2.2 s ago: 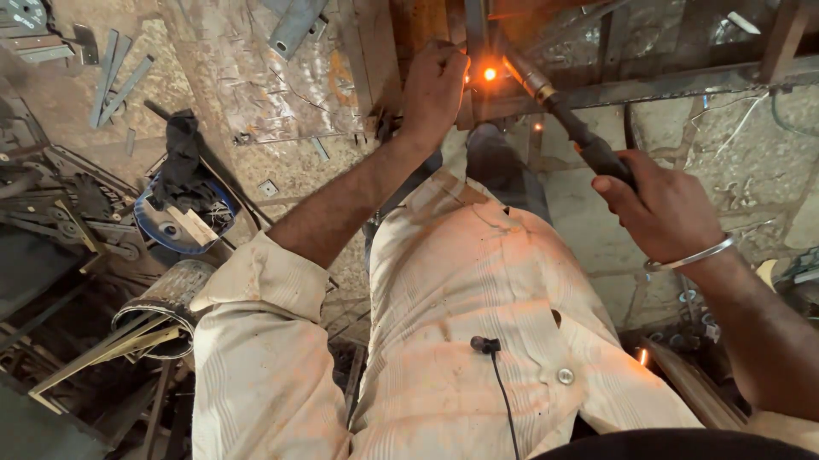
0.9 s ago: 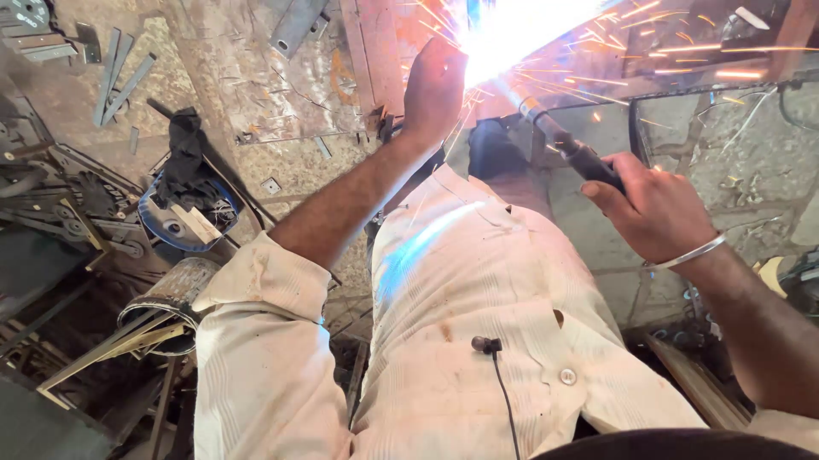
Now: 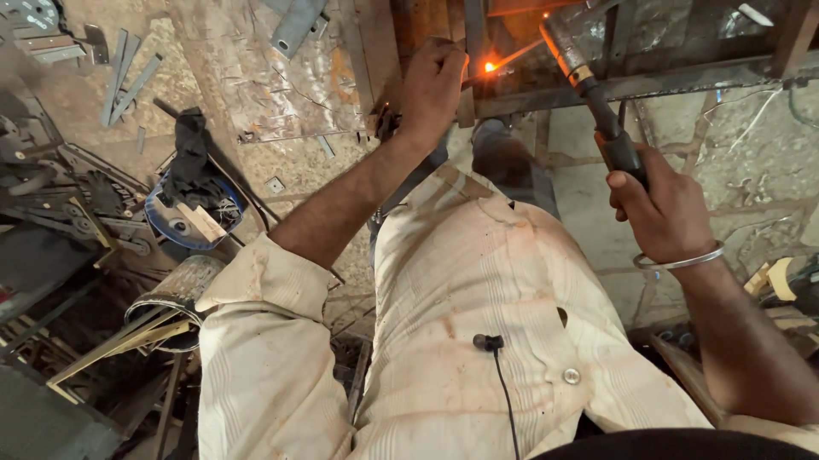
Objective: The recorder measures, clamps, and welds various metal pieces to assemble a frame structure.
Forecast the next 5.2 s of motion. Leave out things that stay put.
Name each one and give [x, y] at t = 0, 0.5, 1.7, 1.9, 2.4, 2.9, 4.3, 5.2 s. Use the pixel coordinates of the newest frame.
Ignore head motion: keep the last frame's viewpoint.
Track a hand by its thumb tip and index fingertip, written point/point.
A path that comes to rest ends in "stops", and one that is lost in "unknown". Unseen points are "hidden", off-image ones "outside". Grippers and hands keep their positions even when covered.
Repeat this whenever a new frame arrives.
black MIG welding torch with copper nozzle: [607, 125] [633, 118] [681, 100] [678, 101] [651, 107] [662, 97] [590, 115] [589, 116]
left hand: [459, 54]/[461, 68] [444, 46]/[450, 44] [421, 125]/[407, 80] [423, 124]/[402, 81] [424, 70]/[425, 73] [442, 56]/[451, 64] [609, 234]/[569, 161] [606, 231]/[567, 159]
right hand: [611, 172]/[618, 156] [637, 166]/[641, 152] [700, 153]/[695, 154] [698, 155]/[693, 157] [673, 154]/[674, 157] [688, 147]/[682, 148] [616, 153]/[633, 151] [614, 153]/[622, 148]

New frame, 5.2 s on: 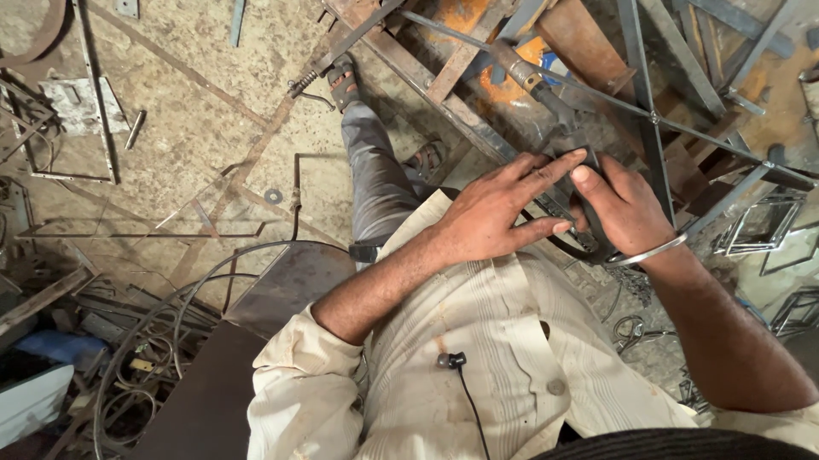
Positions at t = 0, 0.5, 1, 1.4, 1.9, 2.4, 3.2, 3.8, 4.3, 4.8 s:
black MIG welding torch with copper nozzle: [569, 132] [576, 131] [577, 128] [576, 131] [579, 133] [583, 128] [584, 133] [576, 135] [575, 134] [586, 133]
left hand: [565, 232]/[579, 149] [567, 232]/[586, 148] [569, 231]/[585, 152] [569, 231]/[586, 151] [571, 234]/[591, 149] [574, 232]/[590, 151] [572, 235]/[595, 154] [567, 235]/[585, 154] [569, 237]/[587, 157] [573, 234]/[598, 153]

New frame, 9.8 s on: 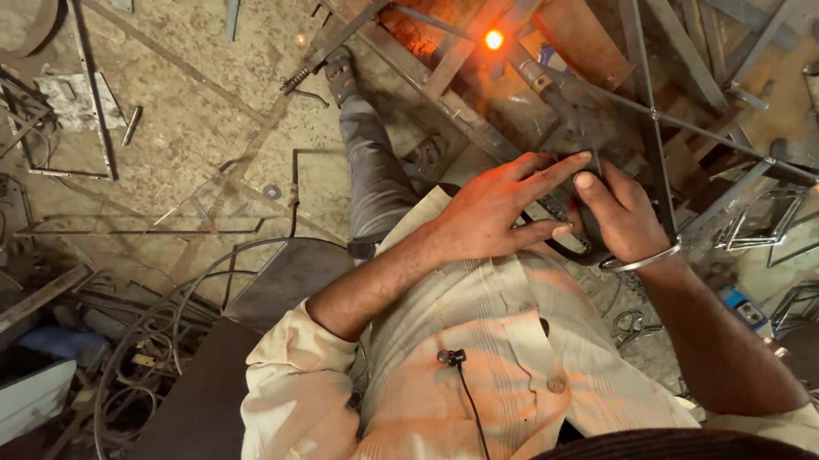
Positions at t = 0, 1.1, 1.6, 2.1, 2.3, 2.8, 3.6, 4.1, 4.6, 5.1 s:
black MIG welding torch with copper nozzle: [573, 133] [580, 132] [574, 135] [573, 134] [568, 134] [565, 139] [565, 138] stops
right hand: [582, 176]/[565, 159] [584, 178]/[567, 162] [581, 181]/[568, 175] [580, 181]/[566, 174] [577, 180]/[564, 173] [576, 184]/[557, 171] [571, 184]/[556, 180] stops

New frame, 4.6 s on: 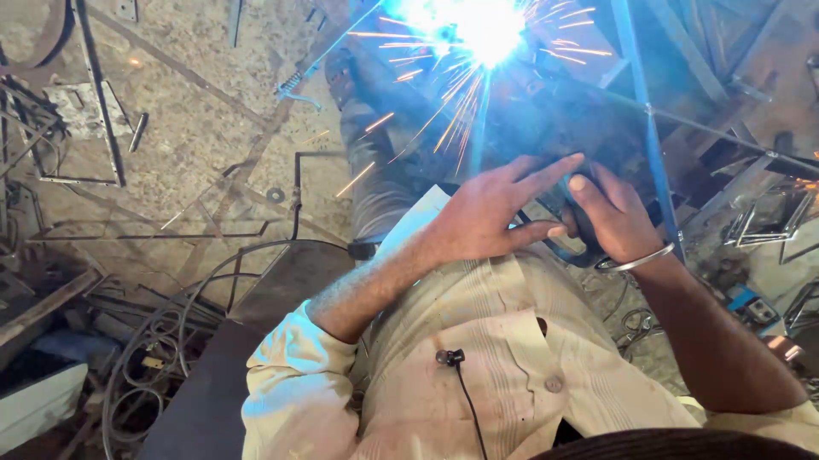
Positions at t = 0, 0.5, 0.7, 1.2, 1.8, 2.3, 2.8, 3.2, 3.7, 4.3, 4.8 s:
black MIG welding torch with copper nozzle: [566, 135] [565, 133] [566, 129] [560, 131] [607, 128] [591, 103] [584, 113] [587, 117] [584, 121] [582, 117] [577, 122]
left hand: [556, 238]/[575, 155] [557, 235]/[577, 153] [561, 234]/[579, 154] [555, 234]/[575, 154] [555, 229]/[576, 142] [564, 229]/[591, 122] [561, 229]/[585, 118] [566, 230]/[590, 120] [561, 232]/[586, 122] [554, 226]/[580, 119] [551, 225]/[578, 119]
right hand: [575, 180]/[559, 174] [573, 180]/[558, 173] [576, 176]/[559, 171] [568, 178]/[555, 174] [596, 175]/[584, 137] [587, 151]/[574, 138] [585, 155]/[572, 161] [589, 157]/[573, 155] [585, 162]/[567, 166] [580, 158]/[563, 156] [576, 162]/[556, 162]

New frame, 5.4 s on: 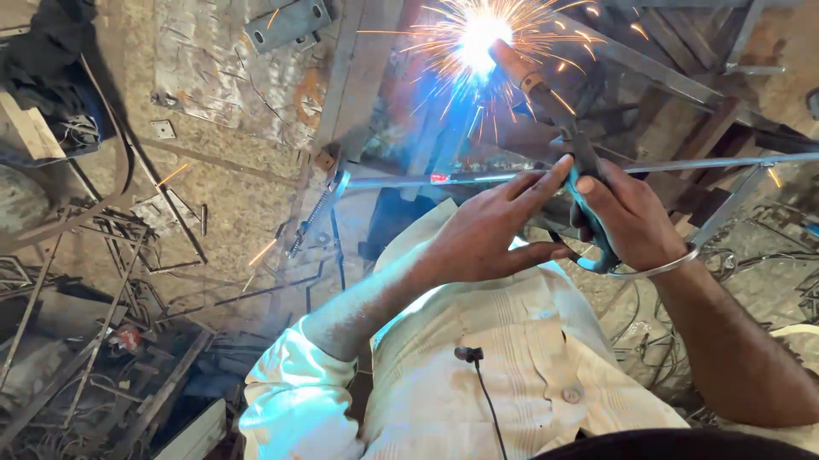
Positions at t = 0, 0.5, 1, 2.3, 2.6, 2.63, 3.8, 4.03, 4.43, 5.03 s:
black MIG welding torch with copper nozzle: [577, 139] [573, 137] [575, 143] [565, 142] [571, 144] [570, 144] [568, 139] [566, 137] [577, 131] [729, 169]
left hand: [566, 257]/[564, 154] [561, 255]/[563, 153] [561, 257]/[562, 159] [550, 257]/[555, 159] [556, 261]/[561, 162] [556, 261]/[560, 163] [553, 257]/[559, 160] [553, 255]/[557, 159] [552, 251]/[556, 155] [561, 228]/[570, 156]
right hand: [582, 180]/[568, 174] [581, 178]/[568, 179] [580, 183]/[565, 173] [570, 183]/[556, 180] [575, 186]/[565, 177] [575, 186]/[564, 180] [573, 182]/[557, 175] [571, 181]/[556, 173] [577, 177]/[563, 159] [719, 211]/[689, 200]

